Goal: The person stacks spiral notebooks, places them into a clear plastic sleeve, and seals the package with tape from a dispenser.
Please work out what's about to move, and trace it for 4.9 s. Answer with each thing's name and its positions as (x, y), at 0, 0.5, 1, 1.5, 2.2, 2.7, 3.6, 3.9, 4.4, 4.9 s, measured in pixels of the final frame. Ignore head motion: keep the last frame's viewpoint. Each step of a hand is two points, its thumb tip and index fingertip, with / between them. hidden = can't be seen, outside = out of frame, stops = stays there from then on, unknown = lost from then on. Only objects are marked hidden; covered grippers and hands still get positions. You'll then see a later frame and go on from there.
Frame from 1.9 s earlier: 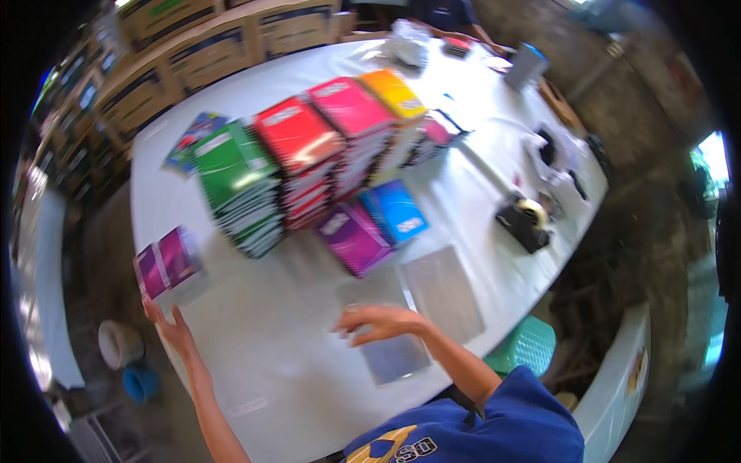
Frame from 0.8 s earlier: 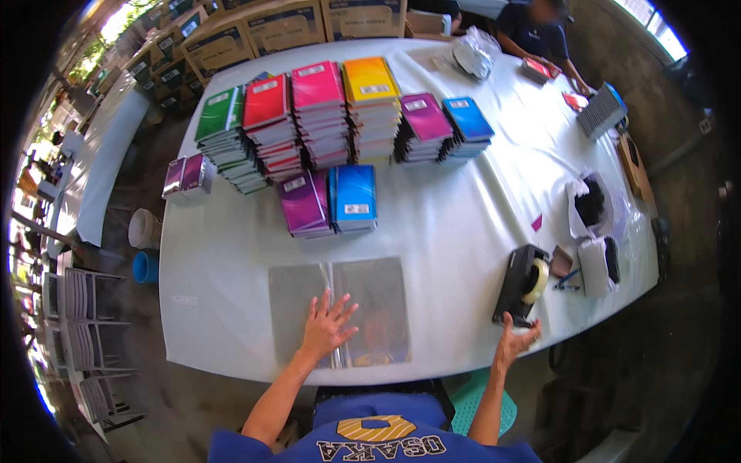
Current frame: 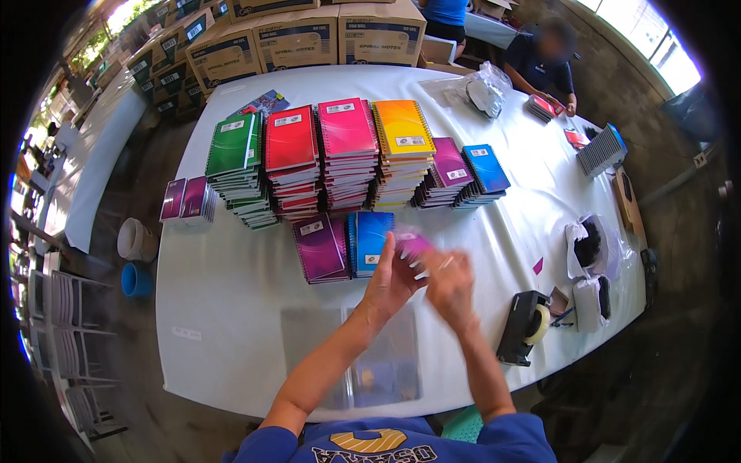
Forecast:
stack of assorted spiral notebooks: (408, 257) (331, 280) (287, 291) (304, 282) (349, 241) (330, 238) (292, 255) (272, 267) (260, 251) (264, 248)
yellow spiral notebook: (403, 127) (403, 127) (403, 127) (403, 127) (344, 241) (327, 237) hidden hidden hidden hidden
pink spiral notebook: (347, 126) (347, 126) (347, 126) (347, 126) (347, 126) (340, 153) (292, 253) hidden hidden hidden
red spiral notebook: (291, 138) (291, 138) (291, 138) (291, 138) (291, 138) (291, 138) (276, 193) (269, 267) (261, 252) hidden
green spiral notebook: (234, 144) (234, 144) (234, 144) (234, 144) (234, 144) (234, 144) (234, 144) (234, 144) (222, 195) (262, 247)
left hand: (397, 242)/(413, 241) (327, 279)/(335, 271) (273, 285)/(283, 277) (286, 269)/(310, 266) (338, 234)/(353, 226) (285, 220)/(326, 216) (257, 239)/(291, 229) (245, 256)/(274, 249) (216, 242)/(256, 231) (226, 241)/(257, 231)
right hand: (433, 270)/(423, 257) (393, 243)/(407, 240) (343, 270)/(333, 249) (323, 302)/(315, 294) (370, 234)/(385, 227) (361, 189)/(355, 175) (301, 170)/(284, 167) (266, 219)/(244, 219) (252, 225)/(232, 217) (338, 152)/(331, 143)

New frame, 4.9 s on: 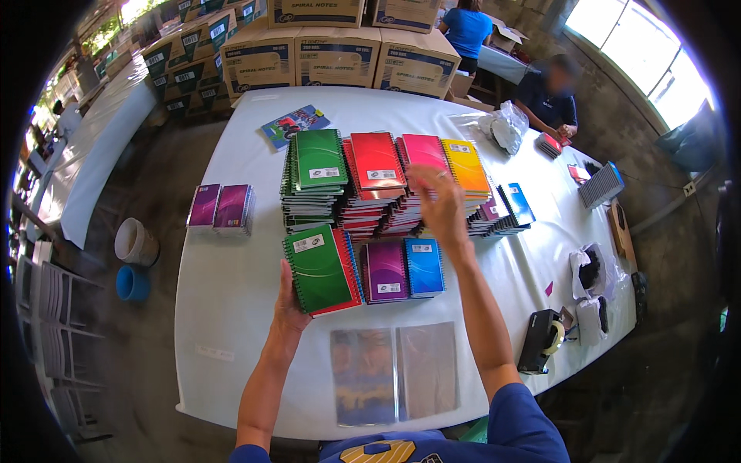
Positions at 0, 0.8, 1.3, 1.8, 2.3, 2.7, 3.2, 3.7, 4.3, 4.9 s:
stack of assorted spiral notebooks: (322, 270) (323, 285) (362, 297) (374, 290) (420, 300) (424, 303) (438, 373) (411, 373) (407, 377) (408, 380)
green spiral notebook: (317, 269) (318, 285) hidden hidden hidden hidden hidden hidden hidden hidden
left hand: (281, 260)/(312, 251) (287, 281)/(312, 273) (333, 290)/(351, 285) (345, 283)/(365, 279) (386, 288)/(406, 284) (397, 291)/(409, 290) (420, 371)/(425, 343) (407, 392)/(389, 344) (394, 387)/(387, 357) (379, 392)/(384, 362)
right hand: (417, 184)/(412, 175) (381, 302)/(382, 282) (394, 298)/(400, 286) (449, 276)/(457, 274) (513, 220)/(531, 220) (548, 202)/(544, 199) (448, 377)/(454, 333) (400, 395)/(421, 352) (400, 394)/(418, 360) (406, 392)/(421, 361)

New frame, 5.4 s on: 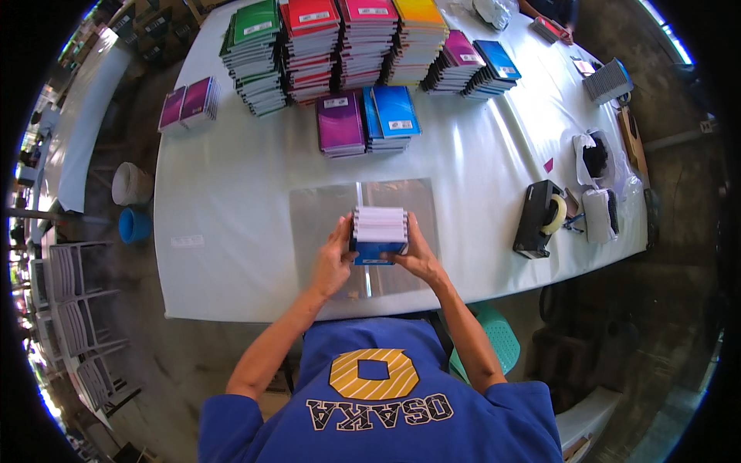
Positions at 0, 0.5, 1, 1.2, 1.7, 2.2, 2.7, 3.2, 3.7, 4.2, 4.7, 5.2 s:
stack of assorted spiral notebooks: (380, 234) (368, 239) stops
left hand: (351, 254)/(349, 215) (349, 239)/(344, 238) (348, 240)/(346, 236) (349, 239)/(347, 239) (351, 236)/(347, 230) (326, 245)/(330, 228) (325, 248)/(330, 230) (328, 249)/(332, 230) (327, 247)/(330, 226) (358, 244)/(351, 212) (317, 259)/(309, 230) (392, 266)/(387, 233)
right hand: (379, 256)/(391, 216) (377, 233)/(388, 224) (378, 231)/(385, 230) (378, 230)/(385, 232) (383, 226)/(388, 227) (436, 250)/(446, 253) (438, 253)/(440, 251) (436, 254)/(439, 250) (435, 253)/(436, 254) (402, 257)/(402, 252) (430, 272)/(444, 265) (413, 271)/(415, 263)

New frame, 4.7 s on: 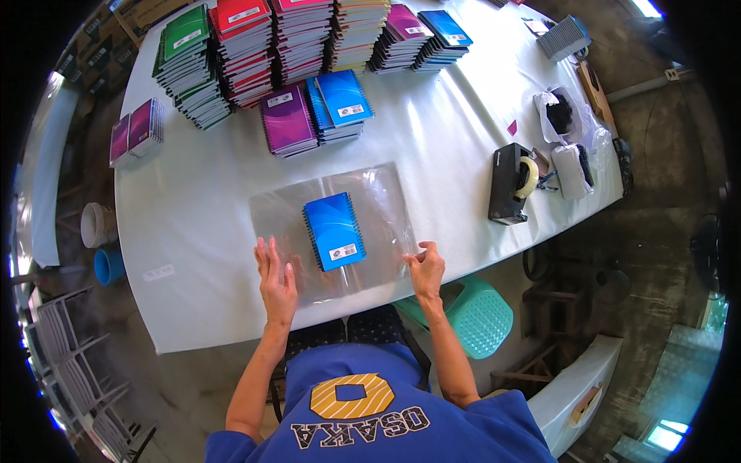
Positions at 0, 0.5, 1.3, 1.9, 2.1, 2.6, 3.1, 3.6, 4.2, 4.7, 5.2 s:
left hand: (288, 266)/(274, 238) (366, 259)/(354, 226) (332, 235)/(299, 211) (326, 239)/(295, 216) (326, 241)/(299, 215) (322, 237)/(300, 213) (325, 235)/(307, 209) (323, 237)/(304, 211) (289, 269)/(273, 249) (334, 302)/(340, 275) (309, 185)/(327, 177)
right hand: (407, 256)/(420, 246) (389, 259)/(390, 251) (417, 229)/(412, 213) (349, 174)/(347, 170) (361, 231)/(353, 225) (360, 244)/(343, 238) (328, 198)/(342, 198) (355, 239)/(348, 225) (350, 256)/(336, 244) (319, 259)/(327, 255) (324, 262)/(328, 259)

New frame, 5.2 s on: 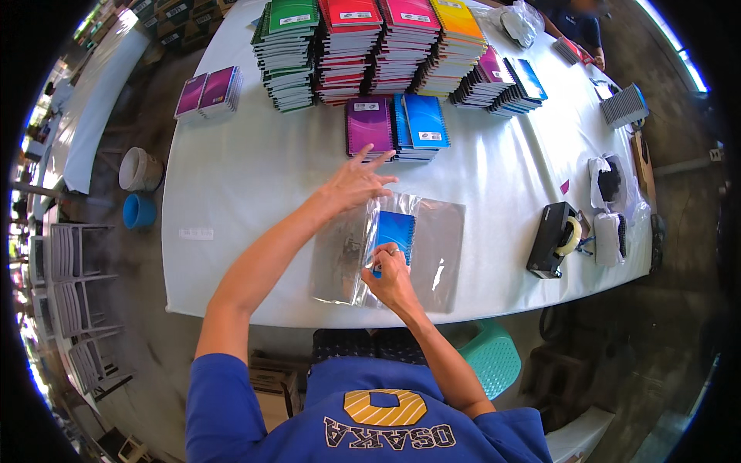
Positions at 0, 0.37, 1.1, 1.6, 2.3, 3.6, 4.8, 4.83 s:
left hand: (372, 195)/(391, 192) (365, 233)/(358, 206) (345, 244)/(337, 236) (371, 248)/(389, 250) (378, 251)/(399, 250) (382, 241)/(426, 204) (371, 242)/(427, 200) (368, 243)/(425, 199)
right hand: (369, 270)/(373, 269) (370, 266)/(371, 264) (365, 260)/(373, 267) (366, 259)/(373, 260) (415, 279)/(391, 258) (394, 278)/(376, 259) (545, 289)/(546, 288) (543, 290)/(547, 292)

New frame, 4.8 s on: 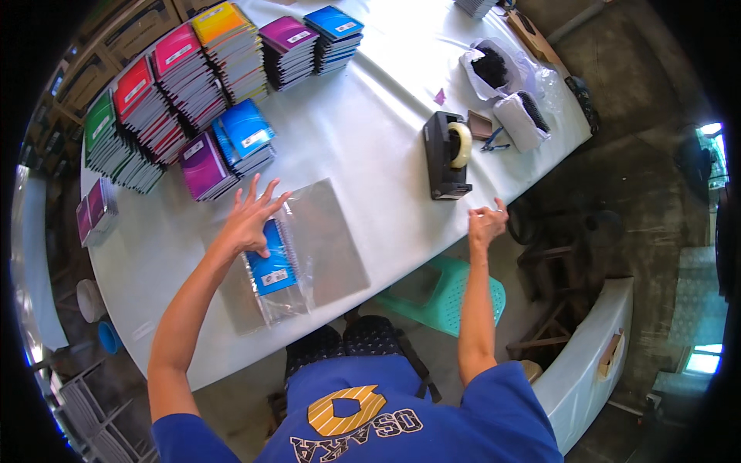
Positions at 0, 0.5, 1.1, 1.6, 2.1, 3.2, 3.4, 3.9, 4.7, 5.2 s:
stack of assorted spiral notebooks: (269, 258) (269, 258) (269, 258) (275, 253) (278, 263) (294, 240) (296, 234) (306, 228) stops
clear plastic sleeve: (272, 260) (280, 262) (280, 258) (281, 255) (281, 258) (300, 241) (301, 235) (311, 233) (308, 235) (315, 229)
left hand: (261, 261)/(289, 193) (272, 254)/(293, 187) (258, 274)/(279, 196) (254, 246)/(245, 231) (272, 273)/(249, 230) (271, 262)/(298, 241) (278, 255)/(289, 240) (282, 260)/(293, 239) (308, 275)/(284, 241) (302, 258)/(317, 234)
right hand: (471, 210)/(477, 210) (273, 269)/(283, 258) (286, 265)/(312, 237) (279, 258)/(300, 225) (297, 263)/(316, 217) (349, 237)/(336, 241) (343, 230)/(341, 237) (357, 236)/(349, 228) (312, 287)/(316, 237) (360, 253)/(373, 209)

